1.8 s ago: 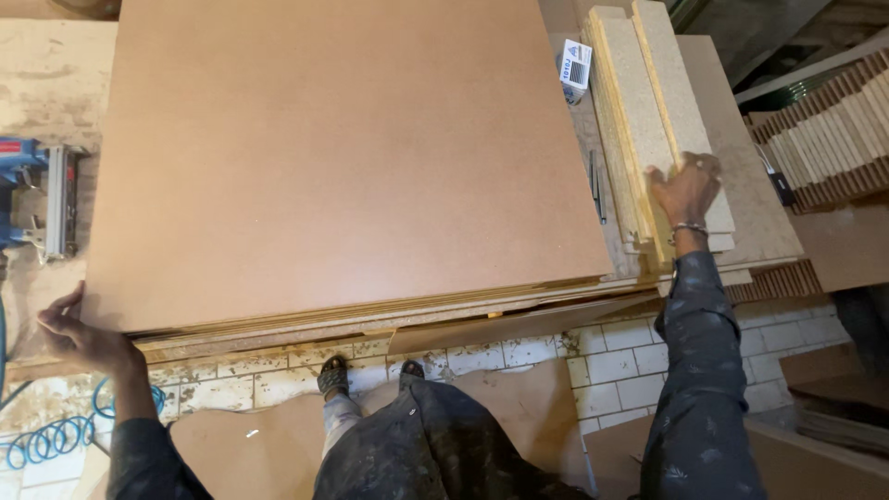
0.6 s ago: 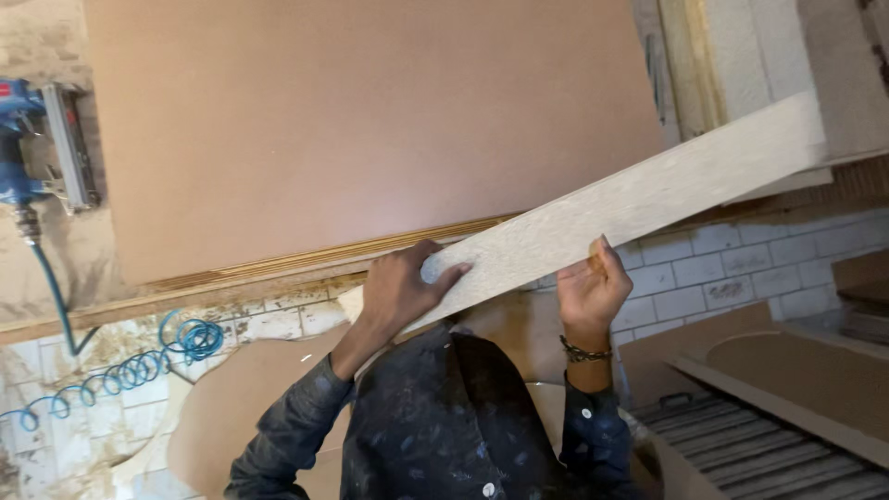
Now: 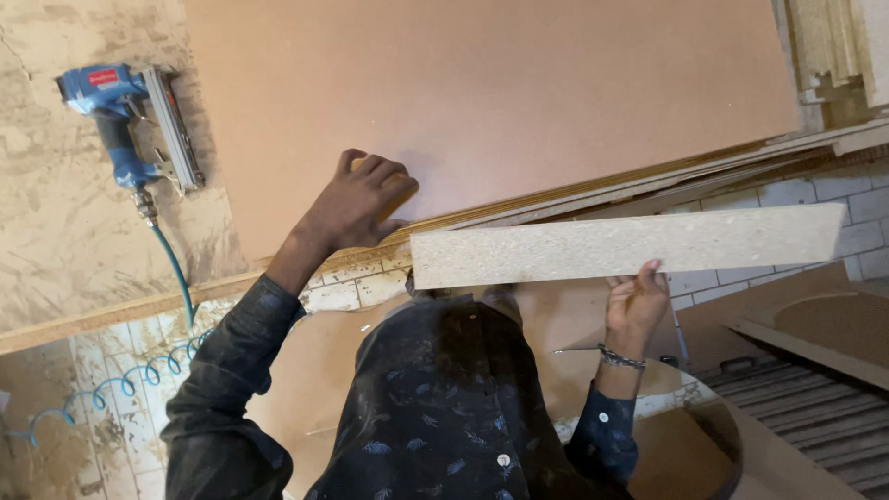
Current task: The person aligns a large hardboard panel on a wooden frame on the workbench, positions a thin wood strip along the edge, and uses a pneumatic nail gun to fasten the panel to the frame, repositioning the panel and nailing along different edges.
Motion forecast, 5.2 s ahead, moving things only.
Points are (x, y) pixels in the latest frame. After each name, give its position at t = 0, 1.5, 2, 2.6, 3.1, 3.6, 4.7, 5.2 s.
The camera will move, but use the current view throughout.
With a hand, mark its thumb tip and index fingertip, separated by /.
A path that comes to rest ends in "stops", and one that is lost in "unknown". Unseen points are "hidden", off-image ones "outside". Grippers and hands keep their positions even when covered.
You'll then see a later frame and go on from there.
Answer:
large brown hardboard panel: (479, 90) (445, 97) (450, 98) (439, 94) stops
pale particleboard strip: (625, 246) (518, 216) (515, 218) (511, 217) (504, 206) (499, 208) (553, 199) hidden
left hand: (405, 224)/(411, 188) (346, 258)/(352, 213) (312, 251)/(356, 219) (334, 255)/(337, 236) (322, 243)/(323, 243) (315, 247)/(317, 244) (440, 213)/(433, 184) (438, 210)/(445, 171)
right hand: (654, 263)/(649, 257) (702, 185)/(710, 179) (680, 166)/(687, 165) (693, 156)/(692, 157) (707, 143)/(704, 154) (706, 152)/(703, 157) (689, 161)/(689, 163) (690, 157)/(706, 151)

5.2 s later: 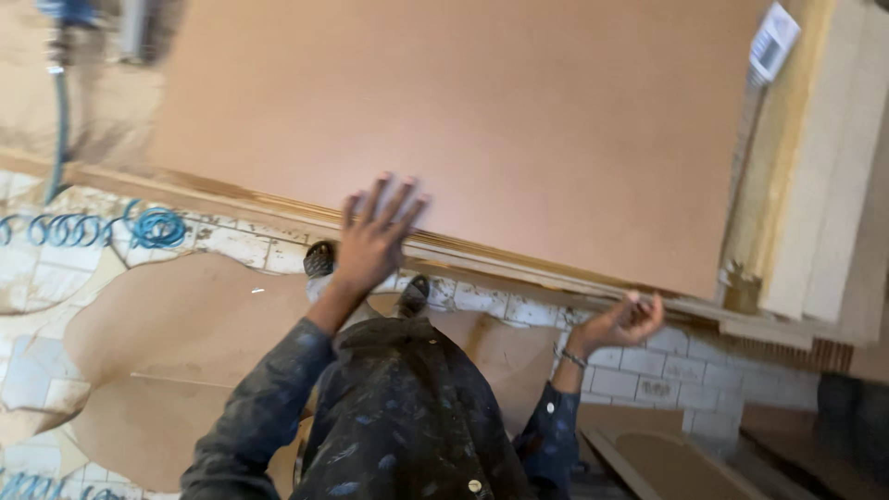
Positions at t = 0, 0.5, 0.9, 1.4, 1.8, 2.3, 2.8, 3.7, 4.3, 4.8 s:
blue pneumatic nail gun: (90, 21) (90, 21) outside (257, 87) (639, 296) (655, 281) (463, 211) (427, 214) (590, 281) (557, 265)
left hand: (399, 225)/(424, 193) (406, 283)/(420, 268) (240, 276)/(249, 261) (277, 372)/(290, 378) (465, 253)/(461, 201) (463, 247)/(462, 200) (301, 201)/(253, 120) (299, 204)/(230, 128) (261, 209)/(224, 144) (265, 208)/(227, 150)
right hand: (632, 290)/(645, 291) (140, 47)/outside (94, 0)/outside (278, 161)/(293, 101) (659, 303)/(623, 322) (665, 270)/(647, 311) (461, 214)/(478, 250) (417, 217)/(443, 251) (602, 272)/(578, 307) (567, 253)/(555, 291)

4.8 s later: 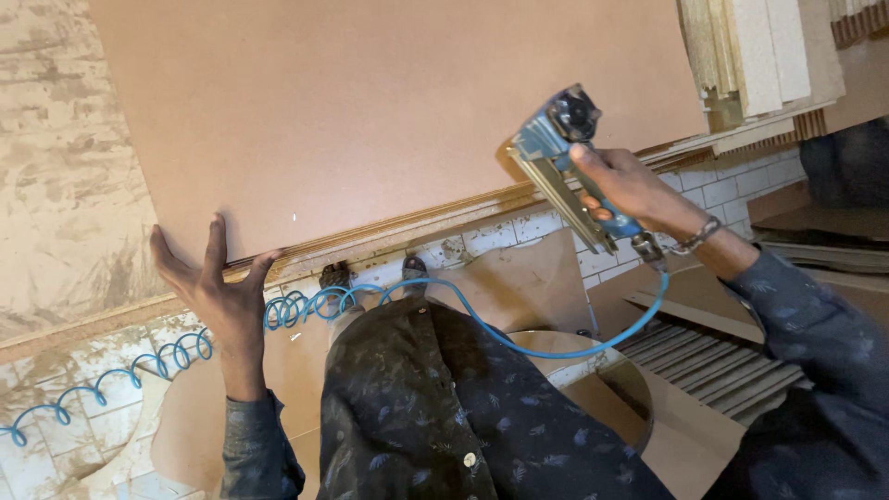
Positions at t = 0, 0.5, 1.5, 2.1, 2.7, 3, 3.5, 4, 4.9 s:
large brown hardboard panel: (396, 90) (396, 90) (396, 90) (396, 90) (396, 90) (396, 90) (396, 90) (326, 65) (371, 219)
blue pneumatic nail gun: (569, 164) (516, 159) (531, 187) (587, 167) (205, 90) (1, 62) outside stops
left hand: (283, 257)/(222, 223) (288, 254)/(223, 217) (288, 259)/(214, 228) (289, 257)/(209, 223) (304, 229)/(218, 203) (303, 267)/(251, 259) (190, 291)/(161, 286) (193, 196)/(100, 131) (380, 403)/(383, 395)
right hand: (577, 147)/(577, 188) (519, 153)/(540, 191) (543, 190)/(569, 223) (590, 161)/(597, 189) (237, 137)/(233, 72) (15, 119)/(12, 65) (259, 253)/(233, 212) (270, 329)/(243, 318) (602, 434)/(631, 419)

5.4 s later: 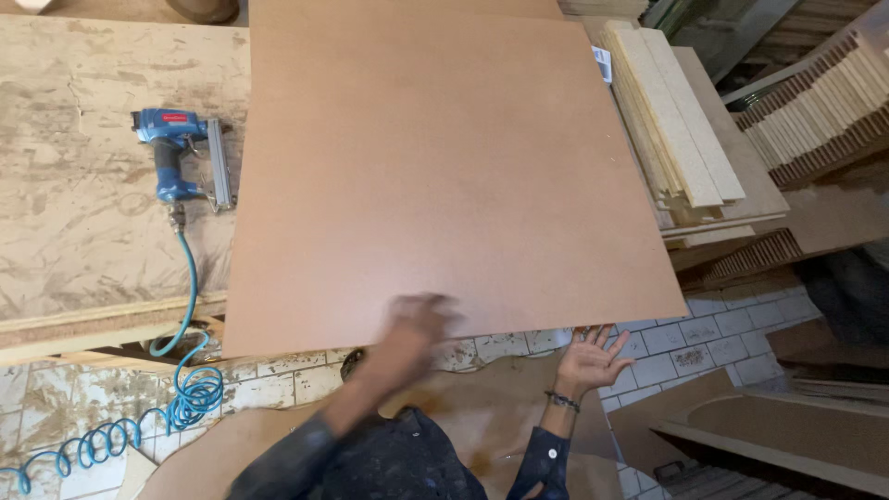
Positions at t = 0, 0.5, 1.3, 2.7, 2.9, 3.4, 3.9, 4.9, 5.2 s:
large brown hardboard panel: (438, 160) (437, 128) (445, 108) (431, 107) (432, 104) (443, 107) (435, 100) (414, 118) (414, 118)
pale particleboard strip: (667, 111) (667, 111) (667, 111) (667, 111) (667, 111) (667, 111) (667, 111) (682, 102) (699, 75)
left hand: (450, 353)/(446, 322) (276, 307)/(258, 274) (259, 271)/(251, 251) (236, 281)/(233, 261) (236, 281)/(227, 261) (302, 289)/(256, 256) (294, 284)/(261, 265) (269, 279)/(242, 262) (309, 281)/(278, 266)
right hand: (635, 357)/(632, 327) (601, 250)/(623, 253) (584, 234)/(628, 249) (603, 149)/(613, 150) (602, 151)/(616, 157) (600, 148)/(615, 152) (599, 145)/(613, 152) (688, 137)/(694, 140) (693, 154)/(676, 155)

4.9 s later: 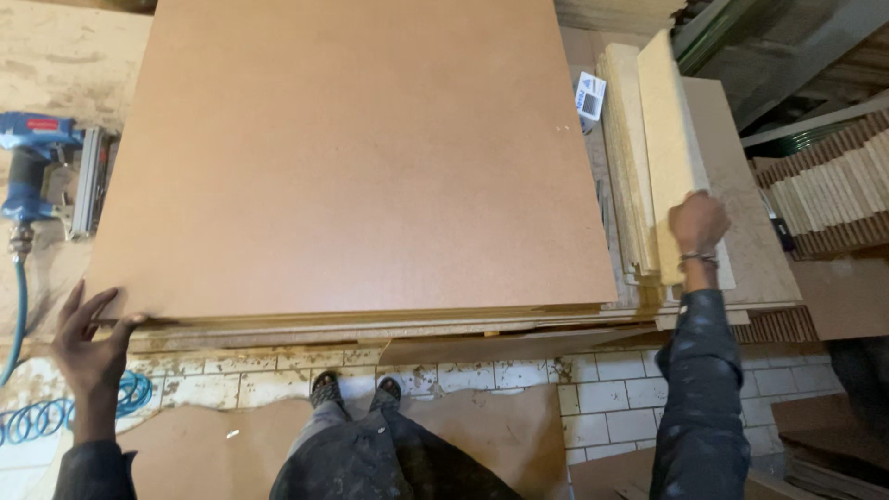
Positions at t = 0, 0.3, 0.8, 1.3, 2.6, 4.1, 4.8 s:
large brown hardboard panel: (354, 139) (354, 139) (354, 139) (377, 183) (334, 172) (252, 214) (252, 214)
pale particleboard strip: (675, 153) (683, 133) (543, 304) (496, 392) (380, 336) (423, 326) (392, 324)
left hand: (147, 310)/(118, 289) (197, 315)/(157, 297) (371, 370)/(364, 345) (312, 322)/(324, 284) (200, 364)/(220, 310) (205, 332)/(213, 317) (194, 323)/(195, 321)
right hand: (681, 192)/(689, 196) (670, 223)/(654, 218) (527, 345)/(527, 325) (520, 423)/(520, 414) (560, 323)/(564, 321) (566, 311)/(572, 310) (568, 311)/(575, 317)

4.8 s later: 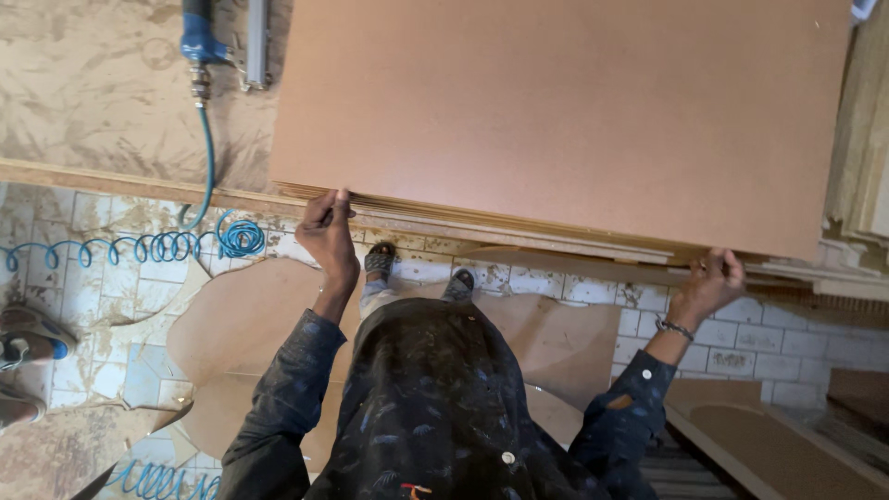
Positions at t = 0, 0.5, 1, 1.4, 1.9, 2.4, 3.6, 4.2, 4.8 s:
blue pneumatic nail gun: (219, 31) (219, 31) (219, 31) (219, 31) outside (438, 5) (683, 228) (439, 155) (629, 217)
left hand: (344, 193)/(343, 190) (340, 193)/(341, 188) (340, 186)/(338, 185) (359, 203)/(375, 209) (249, 209)/(270, 206) (336, 250)/(334, 241) (501, 212)/(488, 156) (323, 90)/(291, 85) (321, 113)/(289, 100)
right hand: (716, 245)/(725, 252) (716, 249)/(728, 255) (717, 240)/(726, 243) (694, 207)/(687, 204) outside (556, 15)/(436, 40) (721, 207)/(665, 242) (456, 133)/(473, 184) (646, 202)/(617, 239)

